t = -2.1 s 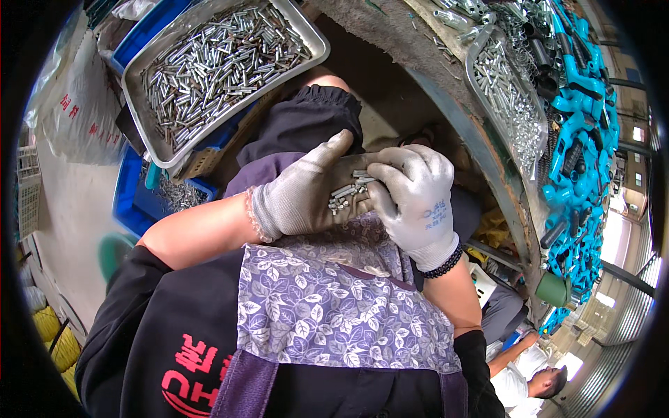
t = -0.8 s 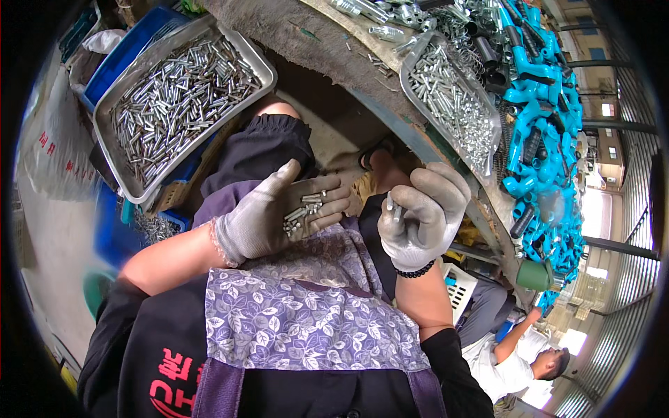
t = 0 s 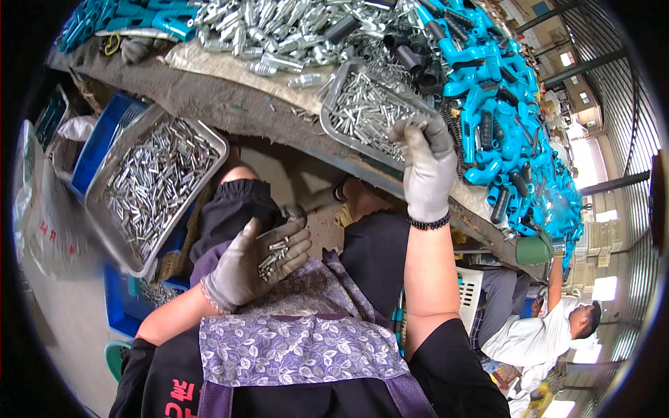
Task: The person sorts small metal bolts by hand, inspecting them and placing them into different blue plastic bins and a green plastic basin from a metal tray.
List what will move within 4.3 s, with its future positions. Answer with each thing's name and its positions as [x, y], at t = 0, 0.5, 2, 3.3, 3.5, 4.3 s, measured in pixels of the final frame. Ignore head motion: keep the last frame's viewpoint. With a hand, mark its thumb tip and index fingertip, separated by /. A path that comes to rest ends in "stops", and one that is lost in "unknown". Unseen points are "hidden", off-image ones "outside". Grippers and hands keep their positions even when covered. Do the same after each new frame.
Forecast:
handful of small metal bolts: [273, 257] [296, 242] hidden [286, 250] [288, 252] [292, 248]
small metal pin: hidden [314, 219] [301, 232] hidden hidden hidden
left hand: [253, 215]/[299, 226] [299, 203]/[320, 214] [290, 217]/[303, 225] [265, 193]/[318, 204] stops
right hand: [410, 131]/[408, 123] [323, 223]/[323, 212] [299, 242]/[305, 225] [295, 249]/[292, 236] [297, 248]/[294, 240] [308, 243]/[303, 235]

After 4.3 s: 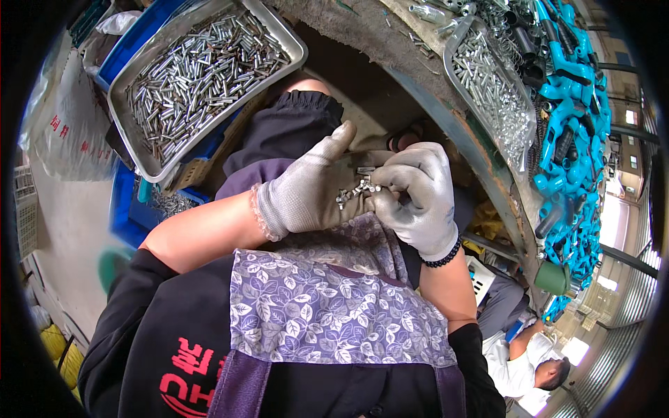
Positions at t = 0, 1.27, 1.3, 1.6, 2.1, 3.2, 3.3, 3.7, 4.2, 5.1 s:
left hand: [343, 119]/[395, 152] [340, 121]/[394, 158] [340, 122]/[395, 159] [341, 111]/[402, 152] [345, 114]/[398, 149] [524, 64]/[517, 59] [487, 68]/[494, 57] [453, 68]/[454, 64] [172, 52]/[195, 45] [183, 224]/[179, 222]
right hand: [378, 190]/[380, 180] [367, 174]/[371, 166] [366, 175]/[372, 169] [380, 183]/[380, 172] [496, 124]/[506, 114] [444, 217]/[455, 211] [441, 217]/[451, 211] unknown

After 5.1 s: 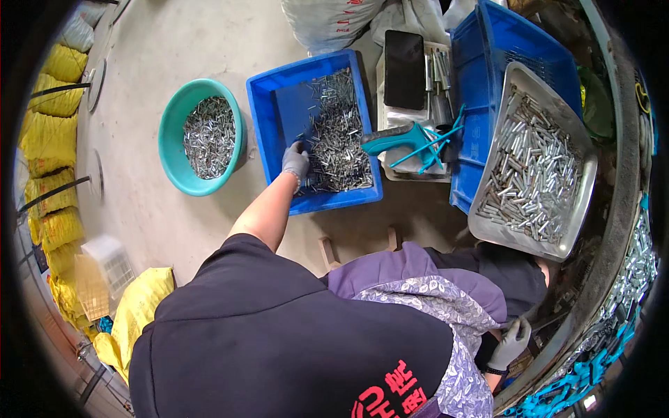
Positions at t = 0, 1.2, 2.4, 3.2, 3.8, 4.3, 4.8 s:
handful of short metal pins and bolts: hidden hidden [302, 160] [408, 242] [529, 339] [527, 340] [529, 316]
left hand: [306, 152]/[301, 144] [334, 140]/[324, 132] [303, 137]/[317, 132] [429, 191]/[429, 220] [557, 314]/[561, 328] [554, 324]/[556, 324] [557, 291]/[560, 298]
right hand: [518, 323]/[519, 320] [491, 318]/[506, 309] [497, 312]/[503, 303] [517, 329]/[521, 321] [523, 373]/[541, 372] [525, 354]/[532, 354] [563, 333]/[571, 326]

